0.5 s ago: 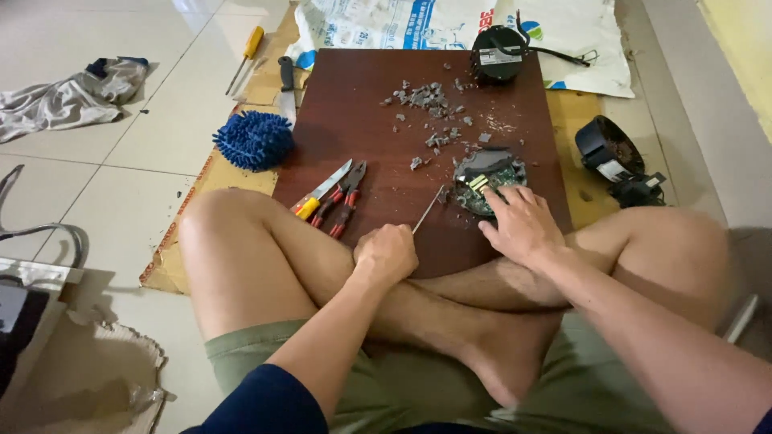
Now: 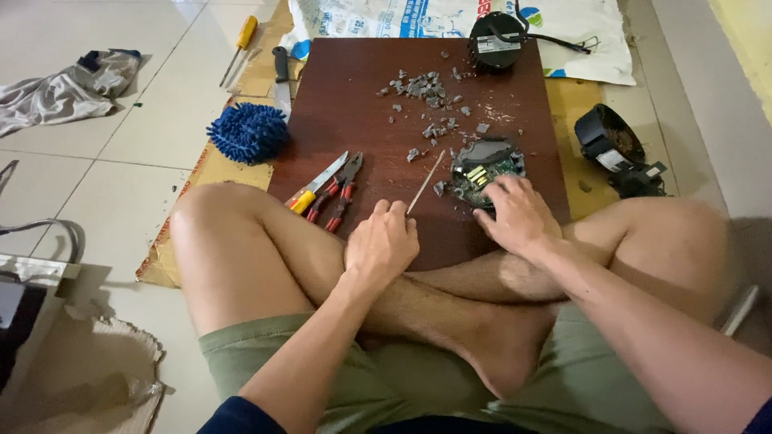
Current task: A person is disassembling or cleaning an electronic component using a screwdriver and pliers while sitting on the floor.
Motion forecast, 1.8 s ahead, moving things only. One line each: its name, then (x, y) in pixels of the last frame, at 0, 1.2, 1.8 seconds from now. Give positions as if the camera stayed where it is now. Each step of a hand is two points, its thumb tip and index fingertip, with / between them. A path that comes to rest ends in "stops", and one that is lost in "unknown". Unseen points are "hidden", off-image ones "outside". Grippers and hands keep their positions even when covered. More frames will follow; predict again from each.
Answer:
long metal screwdriver with dark handle: (417, 197) (429, 205) (432, 222)
round motor housing with green circuit board: (487, 172) (474, 180) (472, 187)
left hand: (410, 228)/(400, 226) (421, 235)/(416, 221) (423, 244)/(429, 235)
right hand: (477, 215)/(484, 198) (499, 180)/(519, 164) (490, 199)/(514, 189)

